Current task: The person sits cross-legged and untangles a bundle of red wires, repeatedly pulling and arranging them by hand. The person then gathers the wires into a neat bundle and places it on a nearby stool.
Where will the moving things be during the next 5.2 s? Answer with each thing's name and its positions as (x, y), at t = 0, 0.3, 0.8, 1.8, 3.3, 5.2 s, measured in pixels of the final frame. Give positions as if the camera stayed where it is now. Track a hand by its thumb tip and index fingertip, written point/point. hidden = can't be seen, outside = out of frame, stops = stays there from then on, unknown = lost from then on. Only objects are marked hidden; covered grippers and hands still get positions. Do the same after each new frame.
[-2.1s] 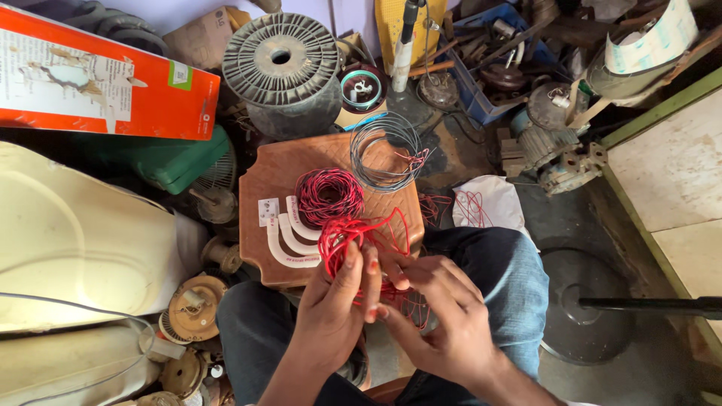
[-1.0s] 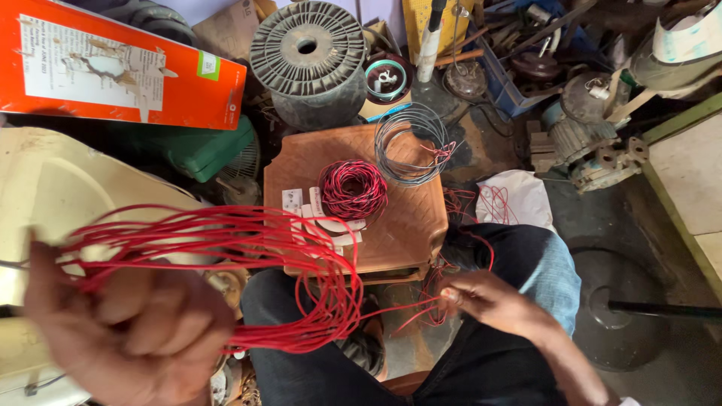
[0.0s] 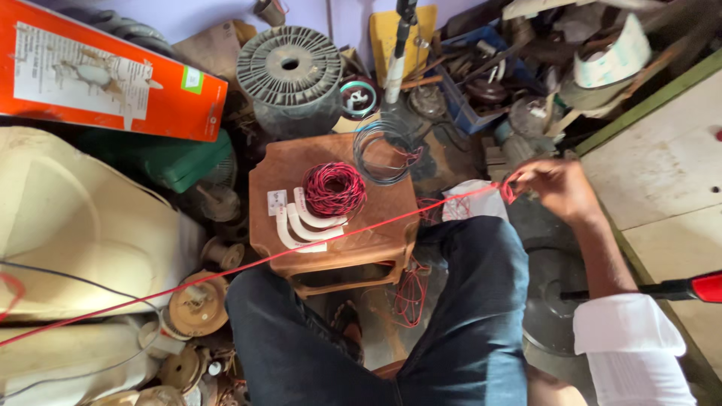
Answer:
bundle of red wire: (9, 299) (17, 364) (295, 286) (289, 296) (328, 322) (213, 373)
left hand: (205, 275)/(222, 324) (114, 269)/(155, 313) (149, 279)/(192, 346) (161, 280)/(194, 328) (335, 260)/(327, 298) outside/(144, 389)
right hand: (525, 176)/(516, 175) (593, 157)/(584, 151) (395, 291)/(384, 262) (382, 324)/(381, 333) (467, 234)/(440, 218) (435, 322)/(432, 327)

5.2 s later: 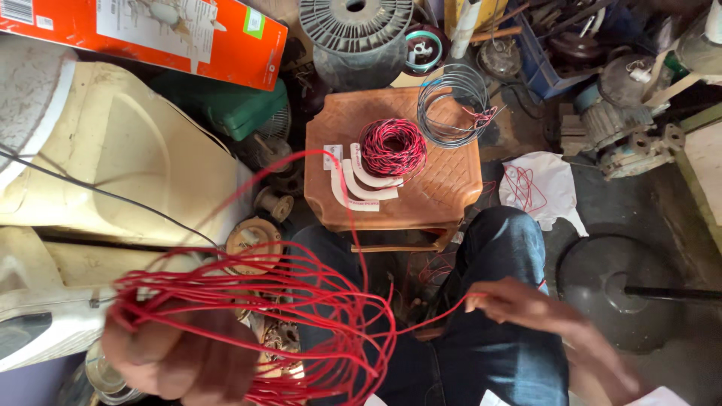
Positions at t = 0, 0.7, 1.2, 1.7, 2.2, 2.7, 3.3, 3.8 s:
bundle of red wire: (265, 321) (220, 293) (317, 327) (371, 301) (371, 277) (374, 266) (357, 232) (339, 271)
left hand: (202, 371)/(209, 330) (1, 332)/(61, 366) (222, 353)/(234, 377) (337, 327)/(320, 346) (266, 279)/(346, 312) (345, 237)/(373, 288) (324, 231)/(326, 267) (236, 240)/(248, 289)
right hand: (478, 305)/(475, 309) (583, 272)/(595, 278) (508, 220)/(502, 178) (437, 217)/(403, 203) (419, 174)/(414, 168) (384, 216)/(370, 207) (442, 287)/(447, 260) (441, 302)/(431, 297)

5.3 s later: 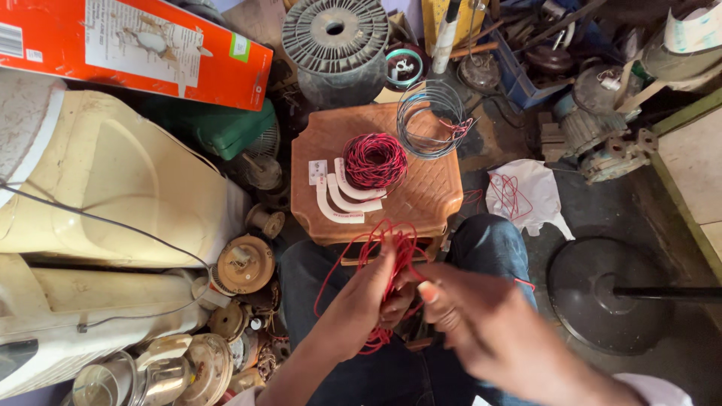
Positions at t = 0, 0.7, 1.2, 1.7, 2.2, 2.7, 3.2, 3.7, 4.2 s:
bundle of red wire: (386, 282) (374, 268) (336, 291) (241, 306) (150, 301) (167, 309) (176, 324) (338, 270) (371, 274)
left hand: (389, 243)/(404, 286) (358, 256)/(359, 285) (239, 264)/(255, 303) (65, 339)/(97, 374) (24, 346)/(42, 366) (94, 328)/(104, 351) (180, 284)/(181, 317) (325, 262)/(318, 291) (381, 266)/(367, 288)
right hand: (429, 299)/(417, 268) (374, 384)/(379, 344) (427, 362)/(415, 341) (528, 288)/(535, 292) (564, 294)/(576, 296) (605, 171)/(586, 211) (610, 155)/(619, 157) (564, 207)/(556, 219) (658, 163)/(603, 171)

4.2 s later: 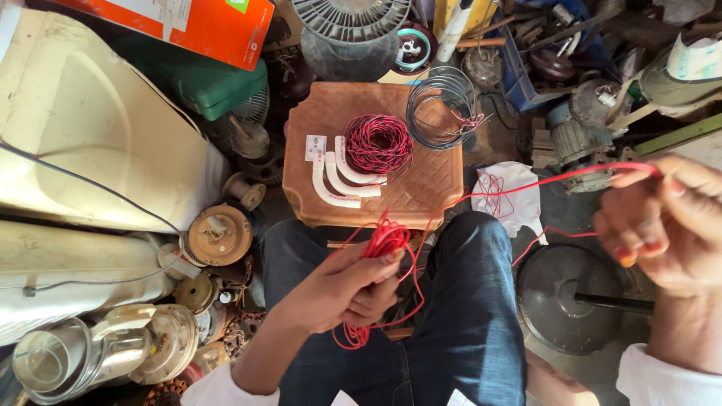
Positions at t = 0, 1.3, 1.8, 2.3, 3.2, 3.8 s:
bundle of red wire: (378, 265) (378, 260) (305, 277) (348, 300) (356, 275) (317, 254)
left hand: (391, 257)/(373, 280) (373, 247)/(363, 264) (206, 230)/(235, 293) (300, 256)/(290, 315) (324, 225)/(320, 270) (236, 191)/(254, 243)
right hand: (684, 182)/(628, 184) (471, 268)/(465, 259) (389, 336)/(378, 328) (435, 283)/(435, 278) (462, 287)/(444, 286) (417, 386)/(409, 386)

